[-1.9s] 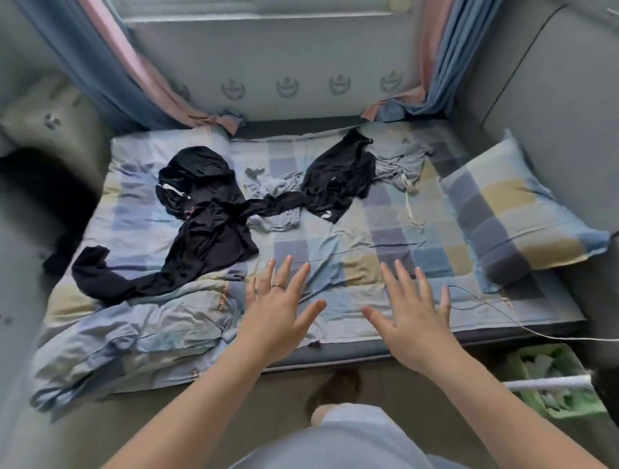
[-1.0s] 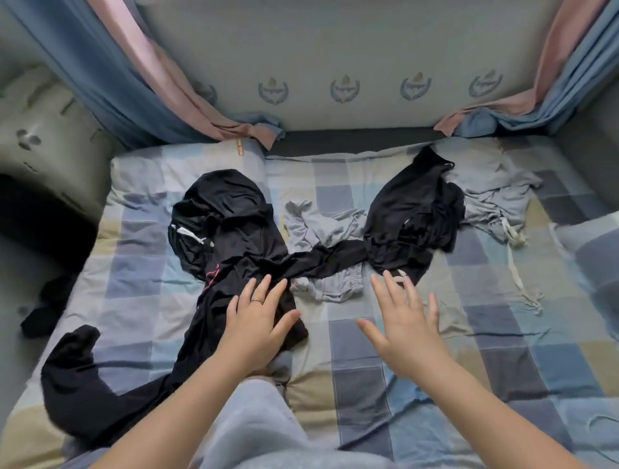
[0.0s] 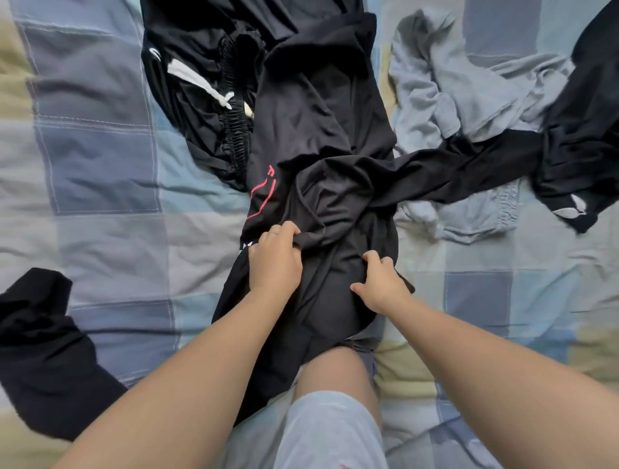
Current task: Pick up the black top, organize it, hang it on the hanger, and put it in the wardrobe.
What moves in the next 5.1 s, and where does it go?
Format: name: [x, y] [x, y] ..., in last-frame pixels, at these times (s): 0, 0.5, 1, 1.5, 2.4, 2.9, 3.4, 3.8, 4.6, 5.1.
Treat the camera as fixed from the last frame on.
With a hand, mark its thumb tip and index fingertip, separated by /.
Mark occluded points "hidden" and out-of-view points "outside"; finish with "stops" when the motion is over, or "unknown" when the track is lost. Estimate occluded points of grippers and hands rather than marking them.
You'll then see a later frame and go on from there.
black long-sleeved top: [324, 222] [327, 238] [318, 236] [333, 220] outside hidden hidden hidden hidden hidden
left hand: [294, 243]/[297, 234] [296, 270]/[323, 271] [268, 246]/[249, 215] [361, 298]/[359, 278] outside unknown
right hand: [352, 283]/[365, 259] [355, 303]/[388, 261] [366, 282]/[378, 265] [406, 278]/[412, 288] unknown

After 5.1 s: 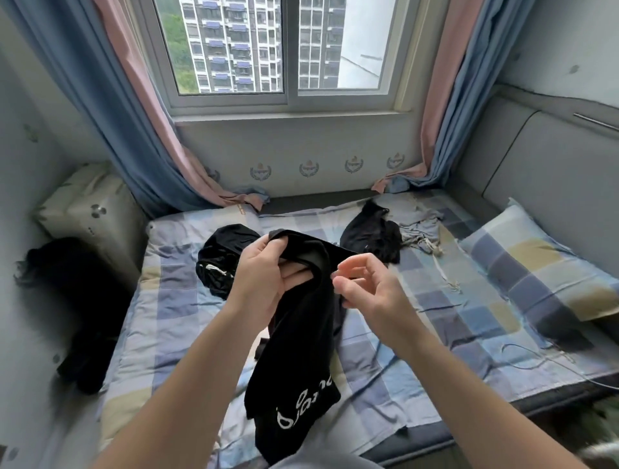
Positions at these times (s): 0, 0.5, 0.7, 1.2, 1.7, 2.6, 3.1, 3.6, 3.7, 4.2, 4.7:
black long-sleeved top: [300, 338] [305, 338] [300, 321] [346, 358] [335, 327] [304, 333] [338, 368] [341, 338] [328, 331] [295, 325] [328, 351]
left hand: [283, 242]/[303, 243] [264, 240]/[280, 236] [243, 245]/[256, 241] [355, 334]/[350, 313] [315, 290]/[313, 309] [265, 230]/[280, 236] [314, 306]/[317, 303] [319, 326]/[327, 323] [308, 305]/[318, 308] [273, 256]/[287, 254] [356, 325]/[334, 314]
right hand: [335, 281]/[338, 270] [345, 320]/[342, 326] [373, 312]/[373, 320] [352, 253]/[355, 281] [377, 230]/[367, 230] [329, 337]/[328, 342] [353, 288]/[348, 311] [365, 244]/[345, 251] [366, 248]/[348, 243] [325, 305]/[319, 294] [348, 243]/[333, 257]

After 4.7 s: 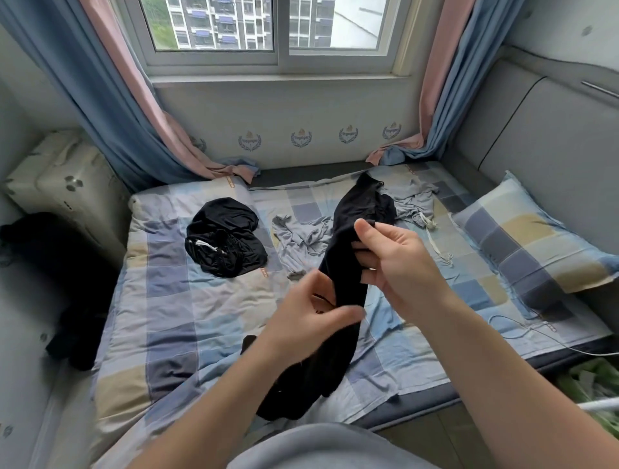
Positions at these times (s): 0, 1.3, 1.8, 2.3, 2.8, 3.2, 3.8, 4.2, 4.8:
black long-sleeved top: [334, 338] [382, 363] outside outside hidden hidden hidden hidden hidden
left hand: [364, 311]/[338, 298] [306, 327]/[323, 321] [559, 413]/[589, 434] unknown
right hand: [356, 222]/[339, 238] [460, 302]/[465, 302] outside unknown

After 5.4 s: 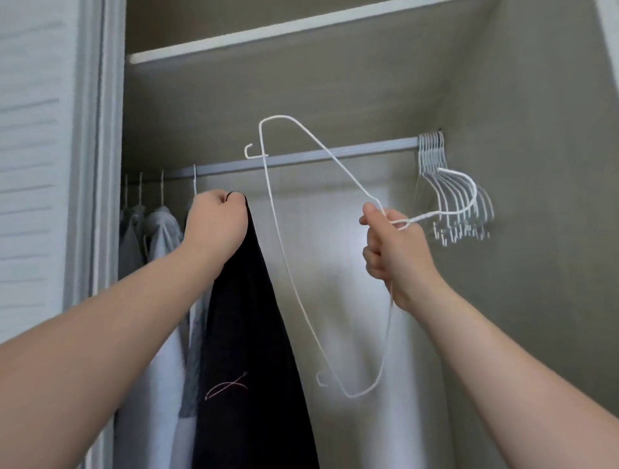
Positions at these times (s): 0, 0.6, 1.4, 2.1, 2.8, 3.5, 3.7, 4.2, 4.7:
white wire hanger: [334, 247] [356, 254] hidden hidden hidden hidden hidden hidden hidden
right hand: [365, 208]/[368, 224] [402, 139]/[401, 186] unknown

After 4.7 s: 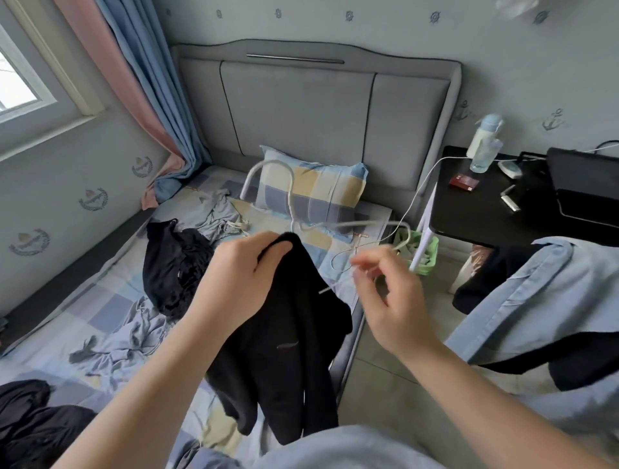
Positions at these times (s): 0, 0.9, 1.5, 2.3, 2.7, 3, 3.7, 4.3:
black long-sleeved top: [285, 338] [279, 357] [261, 377] [331, 359] [326, 357] [328, 349] [332, 371] [301, 348]
white wire hanger: [305, 247] [284, 260] [263, 292] [331, 278] [337, 275] [358, 267] [340, 288] [297, 263]
left hand: [283, 242]/[282, 257] [264, 260]/[270, 271] [243, 296]/[247, 311] [245, 280]/[256, 279] [250, 276]/[260, 266] [218, 284]/[222, 272] [251, 278]/[261, 278] [207, 272]/[216, 271]
right hand: [355, 269]/[348, 263] [324, 350]/[319, 343] [362, 293]/[365, 301] [339, 250]/[345, 271] [347, 248]/[362, 272] [363, 241]/[389, 267] [349, 263]/[371, 292] [392, 306]/[384, 299]

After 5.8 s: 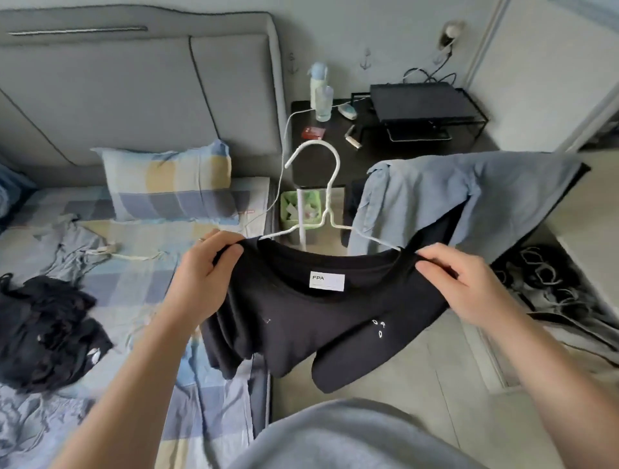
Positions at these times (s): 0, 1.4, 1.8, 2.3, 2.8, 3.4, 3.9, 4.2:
black long-sleeved top: [314, 319] outside outside outside outside outside outside outside
white wire hanger: [327, 242] outside outside outside hidden hidden hidden hidden
left hand: [236, 248]/[249, 246] outside outside outside outside outside outside outside
right hand: [415, 266]/[409, 269] outside outside outside unknown

